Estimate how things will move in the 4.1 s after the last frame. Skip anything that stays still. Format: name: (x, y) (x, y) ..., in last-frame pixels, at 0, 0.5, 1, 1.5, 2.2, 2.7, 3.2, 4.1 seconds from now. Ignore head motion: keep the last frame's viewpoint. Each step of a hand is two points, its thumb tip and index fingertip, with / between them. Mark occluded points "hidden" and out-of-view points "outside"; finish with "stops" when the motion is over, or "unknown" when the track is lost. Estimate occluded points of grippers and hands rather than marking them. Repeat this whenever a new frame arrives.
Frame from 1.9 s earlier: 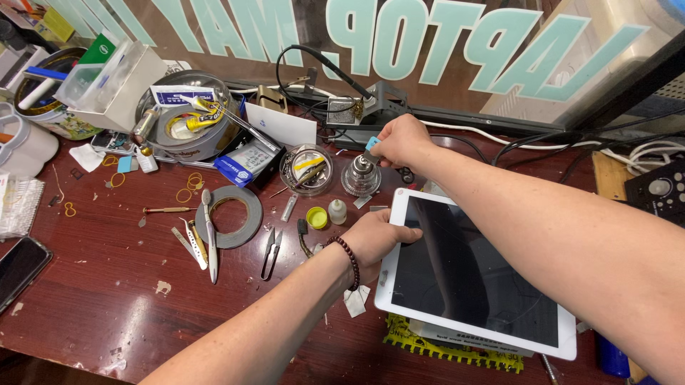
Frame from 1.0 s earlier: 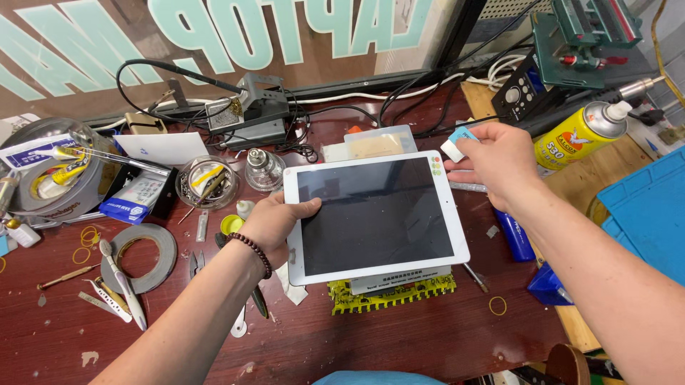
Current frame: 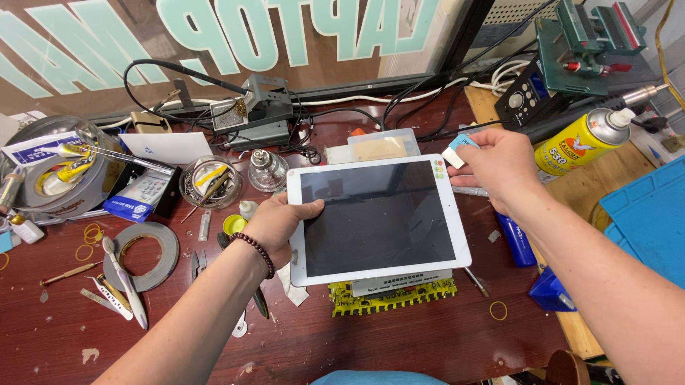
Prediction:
white tablet with black screen: (377, 218) (377, 218) (380, 220) (380, 221) (380, 221) (379, 222) (380, 221) (400, 224)
small metal pry blade with blue grip: (459, 149) (458, 146) (459, 150) (460, 152) (461, 161) (461, 155) (456, 146) (270, 139)
left hand: (321, 203)/(323, 197) (322, 203)/(323, 196) (325, 203)/(329, 196) (325, 206)/(331, 197) (324, 206)/(329, 200) (324, 207)/(328, 200) (324, 205)/(329, 197) (345, 208)/(340, 202)
right hand: (458, 150)/(457, 146) (454, 151)/(460, 151) (453, 154)/(463, 154) (458, 157)/(465, 160) (460, 166)/(467, 167) (456, 160)/(459, 161) (454, 151)/(457, 148) (278, 143)/(279, 137)

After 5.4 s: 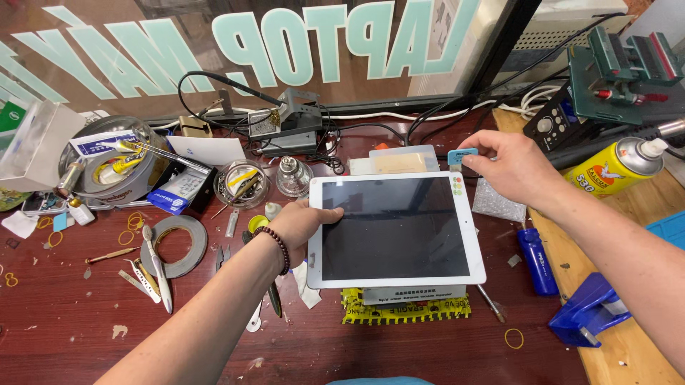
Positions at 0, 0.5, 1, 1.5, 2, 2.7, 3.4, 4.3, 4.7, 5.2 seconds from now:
small metal pry blade with blue grip: (460, 158) (461, 157) (466, 160) (464, 165) (466, 166) (469, 171) (468, 164) (417, 157) (417, 157) (422, 160)
left hand: (340, 211)/(341, 208) (340, 212)/(339, 208) (341, 207)/(341, 209) (340, 197)/(334, 201) stops
right hand: (466, 162)/(462, 152) (465, 161)/(462, 149) (471, 164)/(468, 154) (469, 170)/(468, 160) (470, 173)/(471, 167) (468, 178)/(478, 175) (475, 171)/(478, 165) (425, 156)/(422, 151) (424, 158)/(421, 153) (427, 163)/(426, 155)

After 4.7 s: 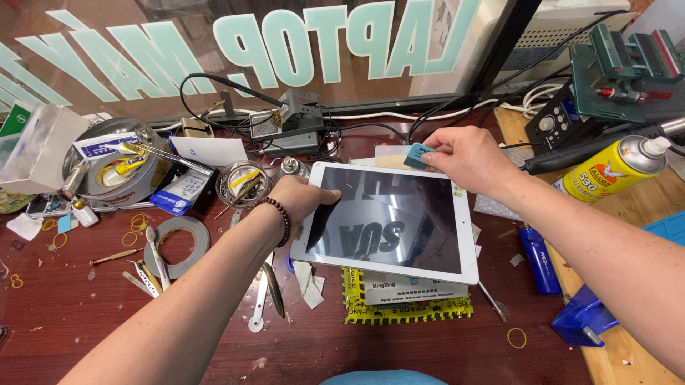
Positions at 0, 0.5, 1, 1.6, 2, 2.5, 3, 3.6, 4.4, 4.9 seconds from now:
white tablet with black screen: (387, 219) (388, 220) (383, 220) (384, 224) (384, 225) (384, 224) (392, 225) (398, 227) stops
small metal pry blade with blue grip: (418, 157) (423, 160) (449, 164) (447, 160) (454, 164) (453, 166) (372, 162) (338, 151) (340, 149) (367, 159)
left hand: (337, 195)/(329, 202) (340, 197)/(331, 202) (336, 195)/(328, 196) (337, 202)/(326, 193) (337, 203)/(323, 193) (338, 202)/(325, 192) (343, 201)/(332, 195) (352, 202)/(339, 192) (354, 202)/(340, 184) (356, 203)/(343, 187)
right hand: (426, 158)/(423, 153) (429, 163)/(427, 155) (457, 169)/(454, 163) (451, 162)/(446, 163) (464, 168)/(457, 161) (460, 172)/(456, 161) (380, 166)/(381, 161) (343, 154)/(341, 146) (345, 153)/(341, 145) (374, 162)/(370, 155)

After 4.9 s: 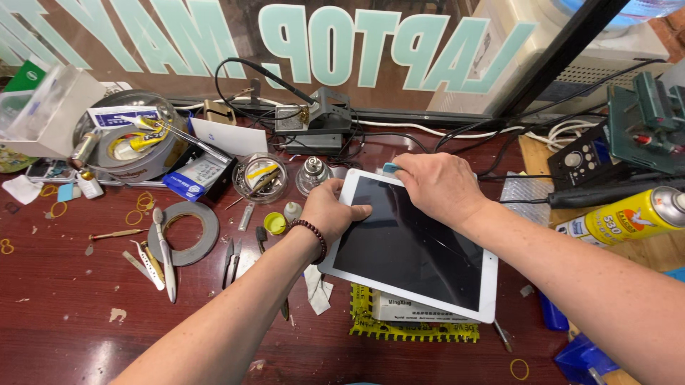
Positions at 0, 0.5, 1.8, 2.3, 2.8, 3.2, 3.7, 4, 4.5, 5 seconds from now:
white tablet with black screen: (413, 242) (410, 241) (407, 240) (407, 240) (407, 240) (399, 233) (369, 231) (405, 243) (409, 244) (418, 247)
small metal pry blade with blue grip: (390, 169) (424, 177) (443, 183) (373, 165) (467, 185) (465, 173) (457, 164) (475, 180) (483, 194) (391, 127)
left hand: (369, 211)/(356, 192) (368, 208)/(357, 191) (364, 209)/(353, 192) (365, 208)/(354, 190) (356, 229)/(358, 234) (332, 229)/(342, 226) (309, 167)/(325, 167) (383, 161)/(386, 169) (387, 171)/(369, 160) (345, 184)/(348, 203)
right hand: (396, 173)/(393, 166) (433, 183)/(429, 173) (452, 188)/(451, 178) (382, 170)/(382, 161) (475, 192)/(476, 183) (470, 177)/(465, 178) (457, 168)/(453, 167) (476, 186)/(471, 183) (481, 198)/(476, 198) (397, 134)/(399, 127)

